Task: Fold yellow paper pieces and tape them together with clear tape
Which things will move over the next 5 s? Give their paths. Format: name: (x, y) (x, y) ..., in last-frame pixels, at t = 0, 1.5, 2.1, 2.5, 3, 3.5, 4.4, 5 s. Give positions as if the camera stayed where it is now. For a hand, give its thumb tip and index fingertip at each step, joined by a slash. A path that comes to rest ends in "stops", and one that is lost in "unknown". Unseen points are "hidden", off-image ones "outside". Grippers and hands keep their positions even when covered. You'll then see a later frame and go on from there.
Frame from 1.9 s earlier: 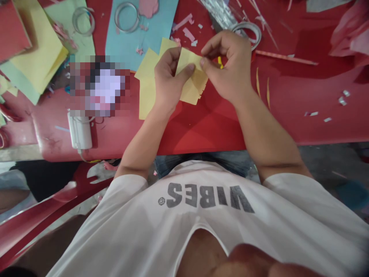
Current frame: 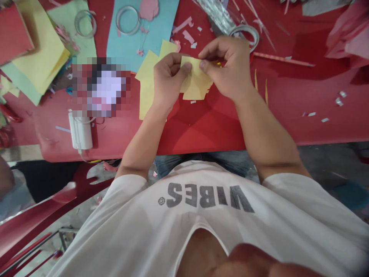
folded yellow paper: (195, 78) (193, 82) (193, 81) (193, 81) (194, 82) (192, 88) (190, 96) (190, 96)
roll of clear tape: (243, 39) (243, 39) (243, 39) (243, 39) (243, 39) (232, 43) (201, 56) (199, 52)
left hand: (193, 63)/(190, 61) (191, 66)/(190, 66) (196, 66)/(190, 57) (200, 71)/(192, 57) (199, 69)/(192, 58) unknown
right hand: (202, 68)/(202, 57) (202, 67)/(198, 61) (202, 65)/(198, 61) (203, 64)/(199, 60) (203, 66)/(198, 61) (239, 40)/(226, 35) (193, 79)/(196, 78) (192, 77)/(192, 74)

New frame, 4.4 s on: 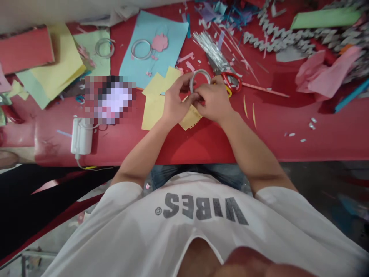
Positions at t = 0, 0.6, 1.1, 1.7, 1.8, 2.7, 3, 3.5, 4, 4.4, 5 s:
roll of clear tape: (201, 83) (199, 80) (204, 79) (217, 66) (226, 67) (227, 75) stops
left hand: (200, 94)/(196, 76) (195, 91)/(187, 77) (193, 89)/(193, 88) (167, 66)/(169, 74) (168, 67)/(169, 75) (193, 96)/(203, 83) (193, 95)/(203, 85) (194, 95)/(204, 84) (192, 95)/(204, 87) (194, 99)/(205, 82) (187, 95)/(197, 71)
right hand: (193, 99)/(196, 98) (193, 97)/(193, 95) (194, 93)/(196, 93) (206, 81)/(205, 86) (209, 79)/(211, 84) (202, 89)/(206, 87) (203, 91)/(209, 91) (206, 92)/(210, 94) (204, 92)/(212, 98) (205, 89)/(216, 102) (210, 77)/(215, 81)

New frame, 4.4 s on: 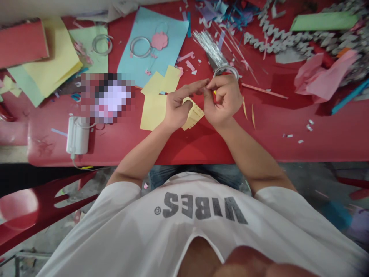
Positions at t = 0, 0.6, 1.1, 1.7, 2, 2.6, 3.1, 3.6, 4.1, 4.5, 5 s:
left hand: (194, 99)/(206, 82) (188, 95)/(197, 71) (195, 98)/(204, 75) (189, 94)/(197, 72) (196, 98)/(204, 77) (193, 97)/(203, 72) (202, 110)/(207, 79) (198, 102)/(207, 73) (199, 106)/(209, 78) (201, 102)/(212, 81) (193, 98)/(207, 75)
right hand: (206, 89)/(217, 102) (211, 77)/(215, 82) (206, 84)/(202, 81) (210, 78)/(210, 81) (205, 83)/(202, 82) (213, 77)/(211, 79) (209, 83)/(206, 84) (213, 79)/(211, 81) (209, 82)/(208, 85) (210, 86)/(210, 83) (209, 83)/(207, 79)

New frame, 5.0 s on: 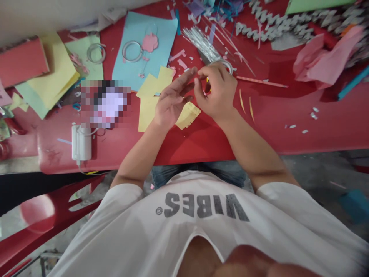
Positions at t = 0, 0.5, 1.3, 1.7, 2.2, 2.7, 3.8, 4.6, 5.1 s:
folded yellow paper: (187, 115) (187, 115) (187, 115) (187, 115) (187, 115) (187, 115) (183, 99) (181, 98) (175, 98)
left hand: (183, 97)/(195, 72) (188, 101)/(197, 76) (177, 92)/(184, 81) (181, 98)/(194, 78) (185, 99)/(197, 76) (181, 96)/(193, 83) (181, 85)/(179, 77) (181, 83)/(182, 86) (178, 79)/(181, 87)
right hand: (199, 80)/(197, 76) (199, 83)/(199, 83) (190, 82)/(196, 84) (195, 83)/(192, 81) (198, 81)/(197, 82) (205, 74)/(207, 76) (189, 85)/(195, 87) (192, 85)/(198, 87) (187, 90)/(193, 92)

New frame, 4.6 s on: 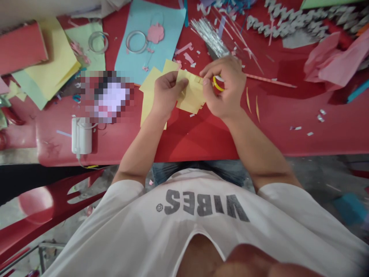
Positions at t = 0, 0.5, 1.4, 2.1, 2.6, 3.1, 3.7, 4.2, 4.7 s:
folded yellow paper: (191, 92) (187, 92) (189, 92) (189, 93) (190, 96) stops
left hand: (188, 78)/(188, 81) (185, 74)/(187, 82) (192, 82)/(189, 79) (192, 87)/(191, 80) (196, 87)/(192, 82) unknown
right hand: (200, 80)/(205, 83) (195, 85)/(200, 87) (196, 78)/(200, 82) (191, 83)/(198, 85) (190, 87)/(197, 87) (193, 89)/(194, 89) (198, 86)/(192, 85) (197, 85)/(194, 84) (197, 83)/(197, 83)

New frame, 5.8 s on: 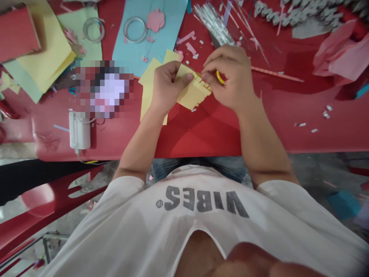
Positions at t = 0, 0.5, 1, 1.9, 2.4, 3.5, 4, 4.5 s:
folded yellow paper: (193, 88) (194, 88) (194, 88) (196, 90) (195, 90) (195, 70) (196, 75) (203, 83)
right hand: (204, 74)/(202, 78) (194, 74)/(201, 78) (196, 77)/(203, 78) (199, 76)/(200, 77) (196, 80)/(202, 72) (203, 76)/(217, 47) (202, 75)/(214, 48) unknown

